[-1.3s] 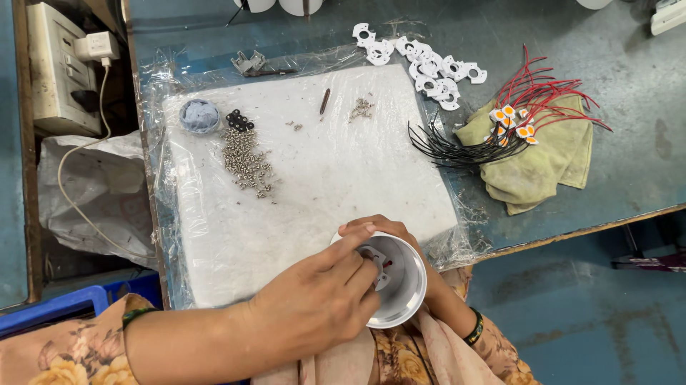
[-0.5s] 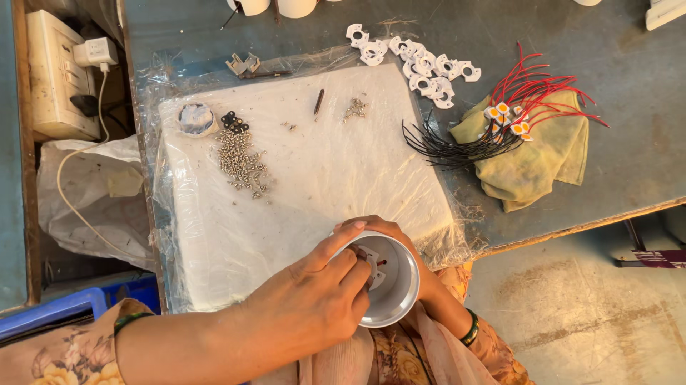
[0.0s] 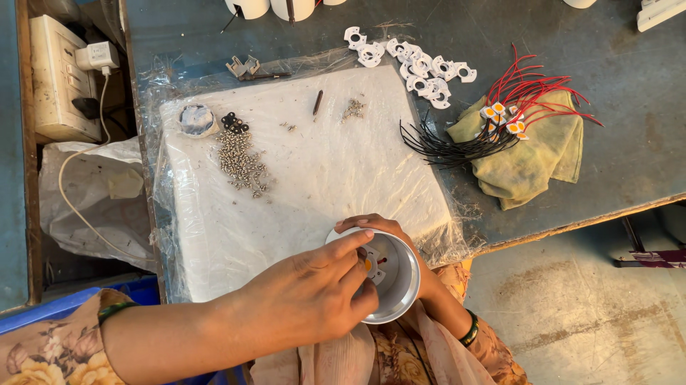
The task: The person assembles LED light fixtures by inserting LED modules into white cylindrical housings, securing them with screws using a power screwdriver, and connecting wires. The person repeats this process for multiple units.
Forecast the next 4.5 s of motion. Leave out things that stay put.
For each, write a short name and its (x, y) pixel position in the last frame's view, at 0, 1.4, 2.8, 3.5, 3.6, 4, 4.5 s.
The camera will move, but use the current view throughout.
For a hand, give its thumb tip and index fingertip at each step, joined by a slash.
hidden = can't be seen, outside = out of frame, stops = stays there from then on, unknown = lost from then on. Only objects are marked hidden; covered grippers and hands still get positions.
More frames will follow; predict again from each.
white cylindrical housing with LED module: (379, 275) (376, 272) (345, 274) (341, 271) (340, 267) (327, 268) (332, 269)
left hand: (345, 289)/(343, 284) (335, 301)/(328, 294) (309, 318)/(310, 306) (309, 315)/(310, 304) (310, 312)/(310, 299) (282, 322)/(291, 306) (295, 313)/(296, 302)
right hand: (364, 298)/(362, 226) (356, 290)/(360, 224) (286, 160)/(279, 146) (260, 163)/(246, 156) (239, 169)/(218, 161) (268, 160)/(252, 159) (287, 163)/(280, 158)

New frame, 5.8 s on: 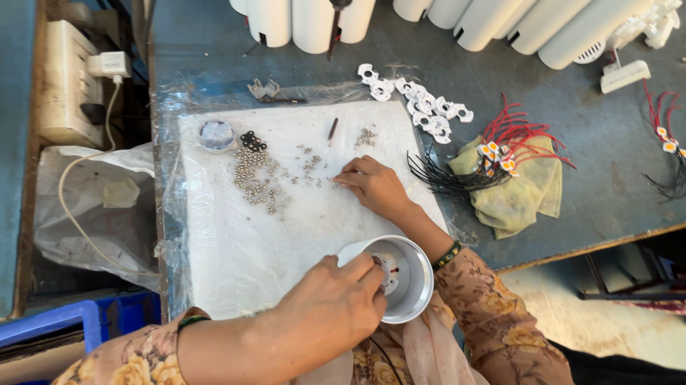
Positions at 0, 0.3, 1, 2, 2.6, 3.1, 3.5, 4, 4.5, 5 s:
white cylindrical housing with LED module: (392, 277) (396, 275) (391, 278) (381, 275) (383, 274) (388, 275) (390, 275) (391, 257) (392, 267) (401, 269)
green electric screwdriver: (339, 9) (339, 9) (339, 9) (339, 9) (339, 9) (339, 9) (339, 9) (339, 9) (542, 28) (639, 271)
left hand: (354, 318)/(357, 306) (359, 317)/(361, 305) (343, 323)/(352, 309) (339, 319)/(347, 306) (338, 319)/(348, 306) (345, 315)/(351, 304) (345, 318)/(353, 306) (355, 286)/(360, 274) (356, 303)/(361, 293) (360, 312)/(362, 304)
right hand: (345, 186)/(336, 181) (349, 180)/(345, 174) (400, 294)/(397, 292) (397, 281)/(381, 277) (393, 279)/(385, 271) (398, 279)/(387, 273) (406, 279)/(404, 279) outside outside outside

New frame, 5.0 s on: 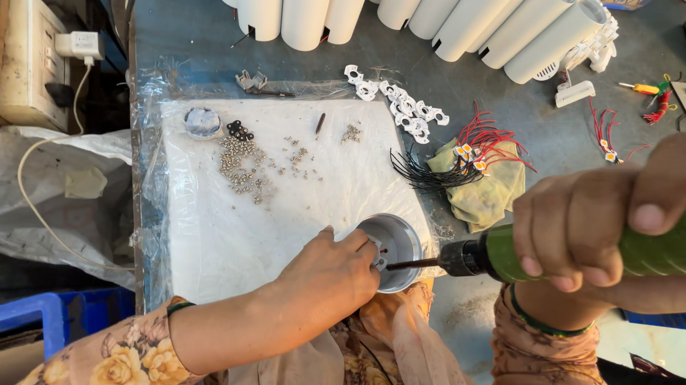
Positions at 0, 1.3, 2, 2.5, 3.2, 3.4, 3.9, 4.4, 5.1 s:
green electric screwdriver: (590, 251) (571, 248) (545, 216) (543, 267) (525, 265) (525, 276) (506, 270) (581, 230) (578, 189)
left hand: (347, 293)/(349, 286) (344, 302)/(349, 286) (336, 298)/(344, 283) (342, 297)/(346, 284) (345, 296)/(344, 280) (348, 297)/(345, 282) (350, 293)/(350, 277) (359, 286)/(360, 284) (339, 263)/(350, 220)
right hand: (656, 242)/(648, 227) (641, 263)/(579, 227) (623, 231)/(543, 201) (559, 260)/(534, 259) (537, 249)/(525, 255) (533, 273)/(524, 276) (560, 264)/(555, 273) (681, 255)/(613, 262) (660, 219)/(559, 195)

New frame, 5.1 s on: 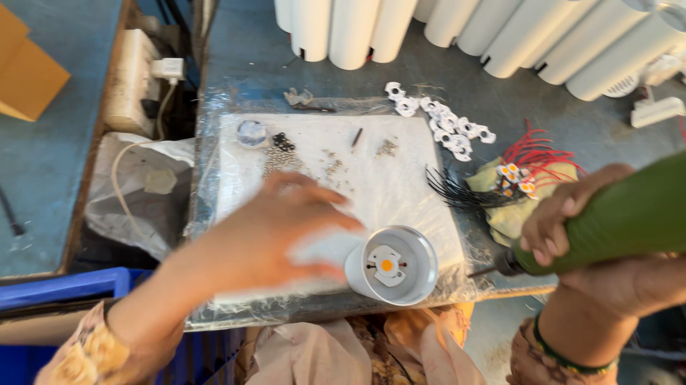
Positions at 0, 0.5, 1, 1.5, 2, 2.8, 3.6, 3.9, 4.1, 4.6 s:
green electric screwdriver: (611, 222) (594, 251) (596, 239) (603, 233) (609, 250) (610, 244) (608, 238) (611, 241) (613, 240) outside
left hand: (326, 272)/(340, 232) (307, 168)/(305, 170) (311, 175)/(315, 171) (359, 272)/(367, 274) (351, 264)/(359, 268) (353, 264)/(362, 264) (363, 259)/(368, 260) (366, 260)/(370, 259) (369, 259)/(374, 259) (391, 347)/(405, 220)
right hand: outside/(581, 227) (671, 291)/(570, 254) (663, 295)/(530, 259) (651, 292)/(518, 257) (653, 306)/(523, 259) (651, 304)/(526, 260) (657, 294)/(526, 256) (657, 300)/(528, 261) (661, 295)/(532, 265) outside/(665, 274)

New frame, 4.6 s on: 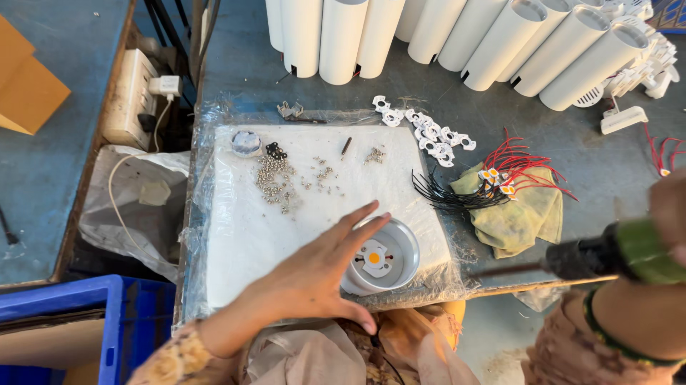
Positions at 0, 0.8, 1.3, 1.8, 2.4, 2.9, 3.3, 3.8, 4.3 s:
white cylindrical housing with LED module: (379, 257) (385, 257) (387, 257) (394, 266) (394, 268) (390, 260) stops
green electric screwdriver: (638, 251) (536, 174) (528, 177) (515, 177) (498, 181) (507, 172) (522, 159) (524, 160) (514, 168)
left hand: (378, 332)/(389, 212) (383, 308)/(393, 229) (382, 308)/(378, 204) (382, 307)/(389, 222) (381, 309)/(389, 225) (382, 303)/(384, 221) (387, 313)/(390, 228) (387, 307)/(388, 222) (386, 305)/(386, 222)
right hand: outside/(614, 244) (677, 213)/(520, 179) (638, 204)/(505, 176) (611, 226)/(482, 190) (590, 228)/(462, 197) (615, 206)/(450, 196) (647, 200)/(443, 205) (648, 203)/(447, 199) (528, 204)/(438, 205)

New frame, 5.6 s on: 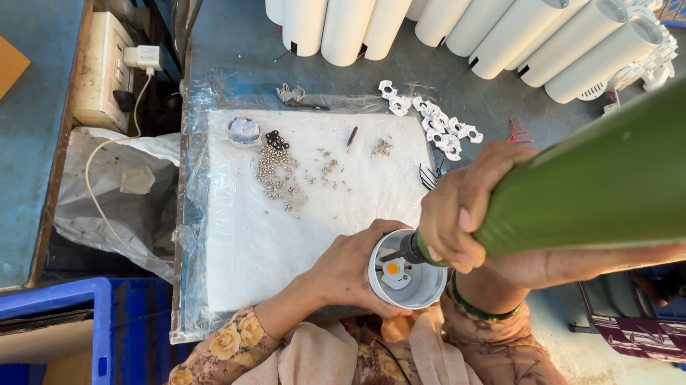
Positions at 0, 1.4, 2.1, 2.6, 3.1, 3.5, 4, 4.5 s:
green electric screwdriver: (568, 192) (557, 89) (639, 230) (614, 188) (613, 183) (602, 179) (591, 202) (583, 228)
right hand: (668, 254)/(477, 226) (510, 103)/(502, 102) outside/(675, 182) outside/(578, 178) outside/(574, 184) outside/(530, 202) outside/(537, 208) (644, 228)/(499, 206)

